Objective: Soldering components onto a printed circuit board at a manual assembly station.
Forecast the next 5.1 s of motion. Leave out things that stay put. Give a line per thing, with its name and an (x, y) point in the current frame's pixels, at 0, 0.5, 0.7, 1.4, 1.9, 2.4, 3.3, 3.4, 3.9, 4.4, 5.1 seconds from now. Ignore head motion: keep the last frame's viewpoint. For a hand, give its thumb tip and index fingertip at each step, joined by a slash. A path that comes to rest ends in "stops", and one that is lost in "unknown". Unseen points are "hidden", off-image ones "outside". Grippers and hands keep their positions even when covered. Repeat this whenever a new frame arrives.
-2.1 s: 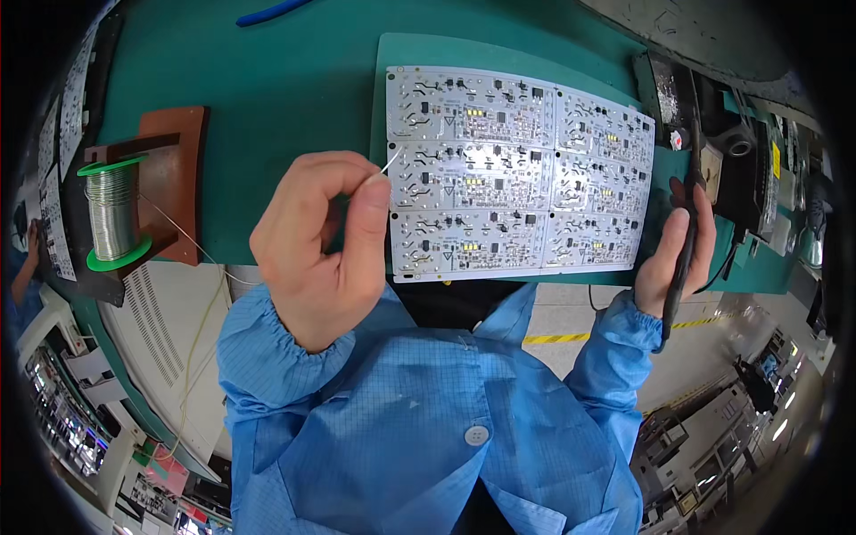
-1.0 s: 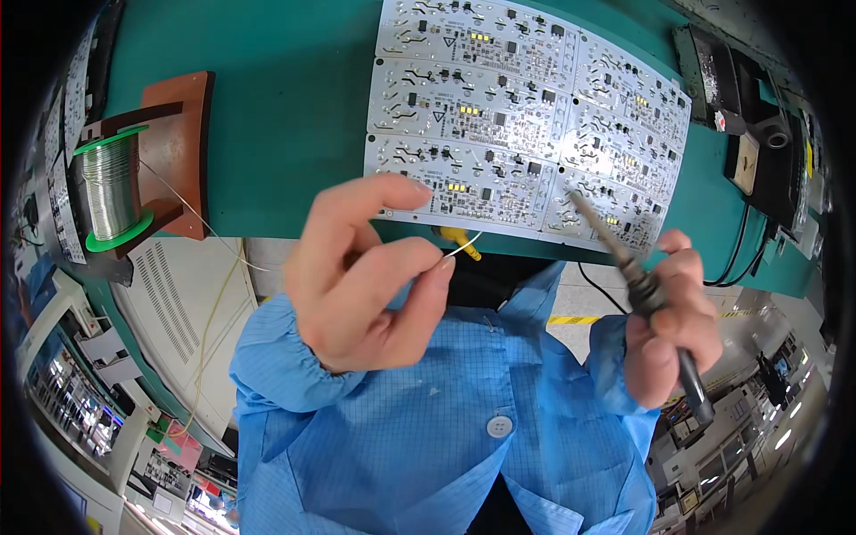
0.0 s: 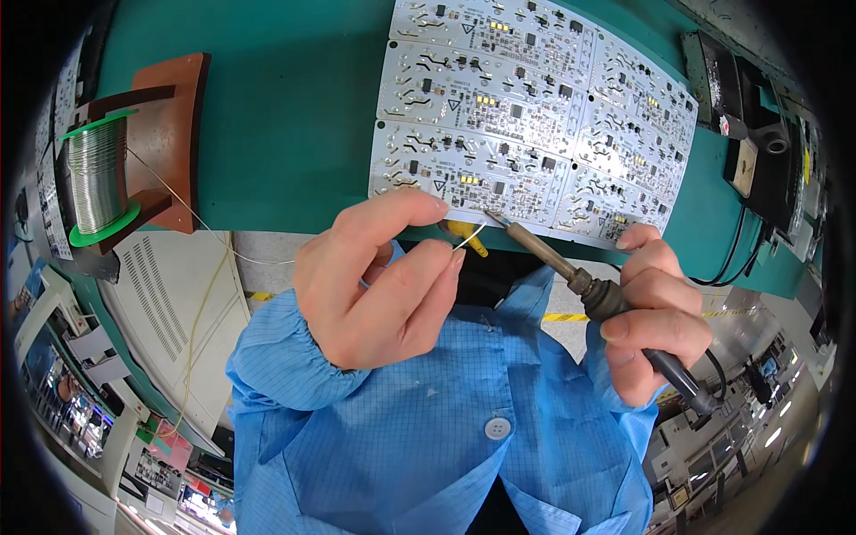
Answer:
soldering iron: (602, 300) (634, 310) (749, 231) (598, 306) (666, 300) (729, 201) (703, 206) (703, 213) (695, 233) (694, 220) (688, 213)
solder wire: (463, 243) (440, 257) (430, 248) (372, 180) (371, 181) (319, 138) (310, 74) (327, 161) stops
left hand: (435, 244)/(441, 246) (415, 261)/(412, 255) (411, 253)/(401, 248) (370, 186)/(353, 181) (366, 187)/(353, 181) (324, 162)/(319, 140) (369, 111)/(350, 93) (351, 138)/(332, 107) unknown
right hand: (593, 342)/(606, 324) (628, 350)/(640, 336) (738, 228)/(749, 195) (600, 355)/(597, 333) (664, 361)/(677, 332) (722, 195)/(735, 165) (654, 215)/(711, 188) (647, 226)/(713, 205) (655, 237)/(712, 211) (660, 224)/(704, 199) (657, 212)/(702, 188)

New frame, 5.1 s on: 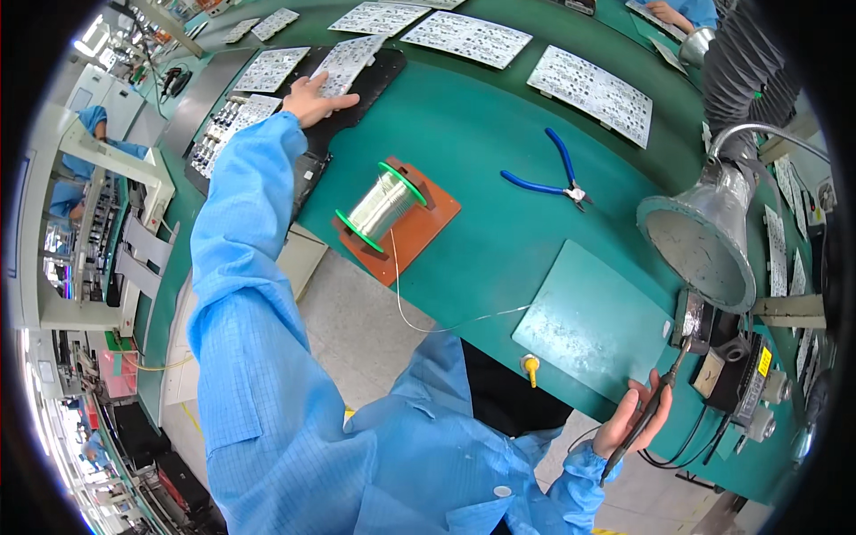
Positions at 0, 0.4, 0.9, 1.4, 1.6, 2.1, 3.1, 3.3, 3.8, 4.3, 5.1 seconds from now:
soldering iron: (655, 399) (653, 409) (692, 446) (654, 406) (655, 403) (654, 402) (684, 428) (680, 424) (639, 398) (606, 418) (601, 416)
solder wire: (448, 328) (448, 328) (448, 328) (448, 328) (448, 328) (448, 328) hidden hidden (523, 307) (548, 372) (547, 371)
white circuit board panel: (345, 64) (354, 64) (610, 359) (607, 342) (606, 342) (606, 344) (615, 363) (615, 363) (601, 329) stops
small red sticker: hidden hidden (550, 403) (566, 378) (568, 378) (566, 382) (674, 354) (691, 348) stops
left hand: (350, 101)/(321, 73) (344, 83)/(342, 66) (531, 381)/(598, 342) (540, 387)/(562, 372) (545, 380)/(561, 372) (548, 377)/(561, 375) (682, 347)/(688, 341) (653, 332)/(657, 333) (505, 312)/(512, 305) (527, 375)/(537, 368) (531, 371)/(538, 367)
right hand: (636, 396)/(668, 384) (634, 404)/(667, 395) (663, 469)/(697, 452) (610, 407)/(653, 402) (609, 407)/(652, 401) (609, 407)/(652, 402) (656, 418)/(691, 424) (649, 419)/(688, 423) (598, 400)/(638, 386) (602, 442)/(613, 426) (593, 437)/(602, 425)

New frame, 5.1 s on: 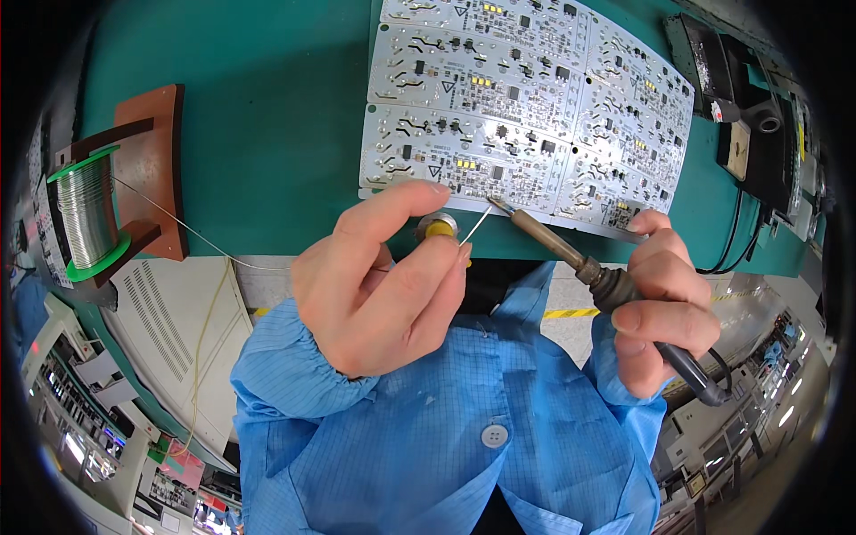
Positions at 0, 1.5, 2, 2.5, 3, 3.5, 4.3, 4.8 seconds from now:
soldering iron: (611, 288) (700, 219) (704, 217) (682, 213) (681, 209) (674, 208) (672, 207) (678, 217)
solder wire: (468, 237) (150, 262) (302, 289) stops
left hand: (442, 242)/(443, 241) (353, 203)/(329, 197) unknown
right hand: (608, 332)/(620, 314) (650, 230)/(710, 200) (666, 248)/(710, 206) (642, 240)/(688, 205) (641, 236)/(688, 202) (631, 239)/(681, 207) (629, 230)/(685, 204) (644, 223)/(691, 198)

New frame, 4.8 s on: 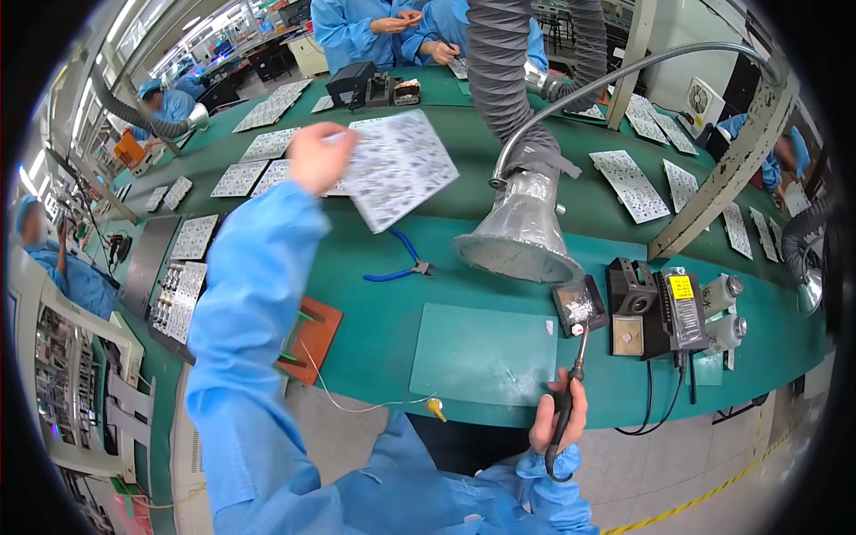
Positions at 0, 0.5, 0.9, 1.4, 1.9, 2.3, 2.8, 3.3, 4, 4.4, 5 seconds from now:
soldering iron: (570, 391) (552, 412) (536, 412) (537, 384) (536, 388) (504, 401) (463, 409) (471, 409) (610, 370) (575, 371) (478, 400)
solder wire: (368, 408) (368, 408) (368, 408) (334, 399) (423, 407) (412, 398) (411, 394) (408, 392) (407, 358) (414, 364) (419, 373)
white circuit board panel: (395, 167) (412, 392) (462, 402) (473, 361) (487, 365) (489, 364) (483, 360) (485, 359) (492, 368) (489, 371) (479, 370)
left hand: (354, 136)/(346, 139) (354, 359)/(356, 353) (417, 354)/(424, 355) (404, 414)/(410, 406) (405, 418)/(413, 407) (405, 406)/(405, 398) (404, 403)/(404, 396) (402, 400)/(402, 394) (405, 361)/(402, 359) (412, 371)/(409, 370) (415, 381)/(412, 380)
right hand: (548, 401)/(575, 377) (490, 452)/(534, 427) (508, 443)/(527, 421) (508, 405)/(528, 385) (515, 421)/(529, 390) (512, 431)/(515, 402) (465, 422)/(470, 412) (470, 422)/(477, 413) (605, 367)/(617, 347) (560, 385)/(576, 362) (476, 416)/(481, 409)

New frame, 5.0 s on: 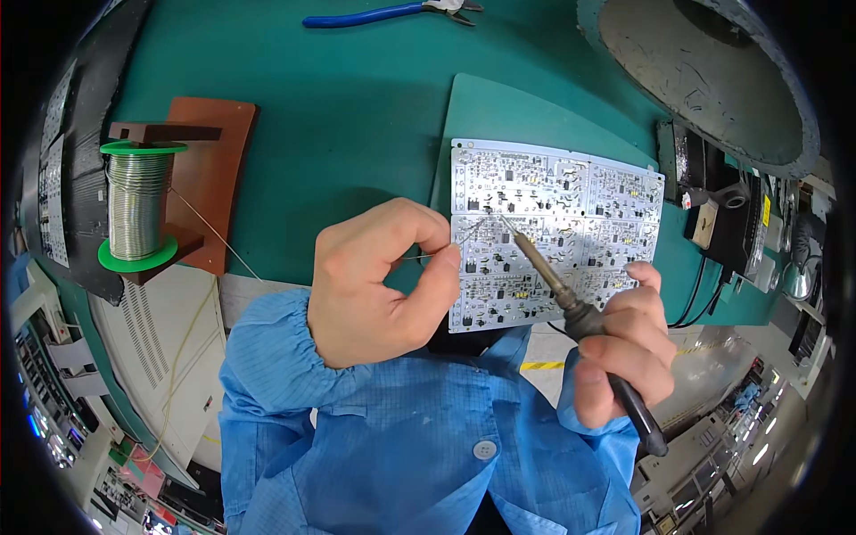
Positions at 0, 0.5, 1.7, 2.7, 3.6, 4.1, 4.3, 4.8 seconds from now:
soldering iron: (583, 321) (566, 318) (688, 265) (674, 290) (625, 343) (695, 291) (688, 299) (711, 280)
solder wire: (457, 242) (459, 243) (424, 272) (295, 247) (351, 272) (413, 264) (424, 261) (433, 244)
white circuit board panel: (562, 238) (560, 238) (558, 243) (562, 227) (553, 220) (547, 219) (544, 218) (533, 218)
left hand: (439, 251)/(437, 253) (447, 255)/(440, 252) (430, 272)/(426, 271) (441, 268)/(457, 261) (523, 287)/(545, 281) (556, 301)/(583, 301) (561, 305)/(591, 303) (544, 289)/(585, 277)
right hand: (582, 358)/(589, 342) (560, 356)/(562, 342) (687, 272)/(698, 243) (655, 322)/(683, 289) (621, 367)/(629, 357) (689, 297)/(702, 274) (687, 333)/(693, 297) (709, 319)/(713, 279)

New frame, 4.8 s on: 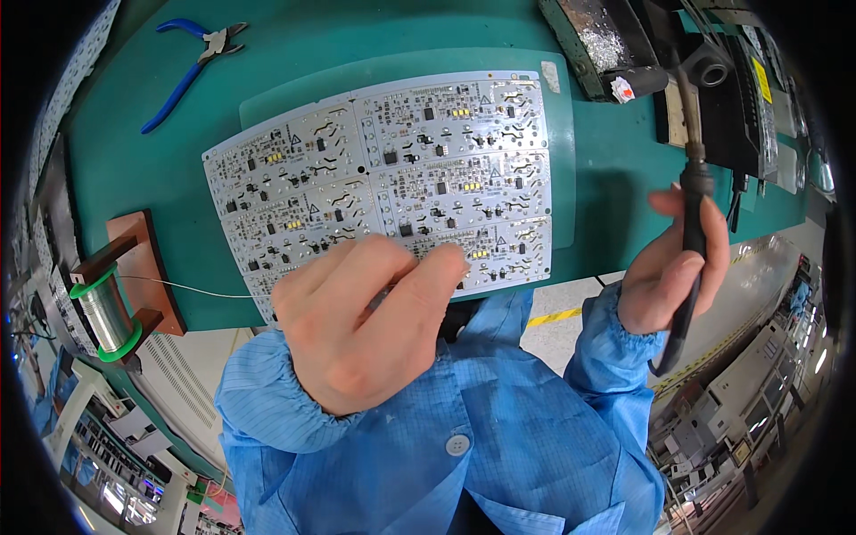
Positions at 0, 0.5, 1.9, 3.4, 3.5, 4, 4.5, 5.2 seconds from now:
soldering iron: (695, 201) (632, 236) (659, 175) (657, 214) (688, 187) (659, 178) (660, 193) (616, 176)
solder wire: (227, 296) (495, 182) (188, 159) (230, 190) (200, 185) (191, 157) (182, 171) (207, 202)
left hand: (415, 281)/(445, 259) (456, 210)/(475, 187) (185, 181)/(182, 170) (221, 209)/(217, 202) (192, 200)/(193, 201) (183, 179)/(186, 162) (181, 189)/(183, 159) (256, 230)/(233, 213)
right hand: (700, 265)/(700, 198) (659, 285)/(648, 247) (641, 185)/(651, 139) (655, 291)/(665, 215) (668, 226)/(697, 165) (646, 175)/(656, 134) (647, 185)/(660, 143) (551, 190)/(609, 137)

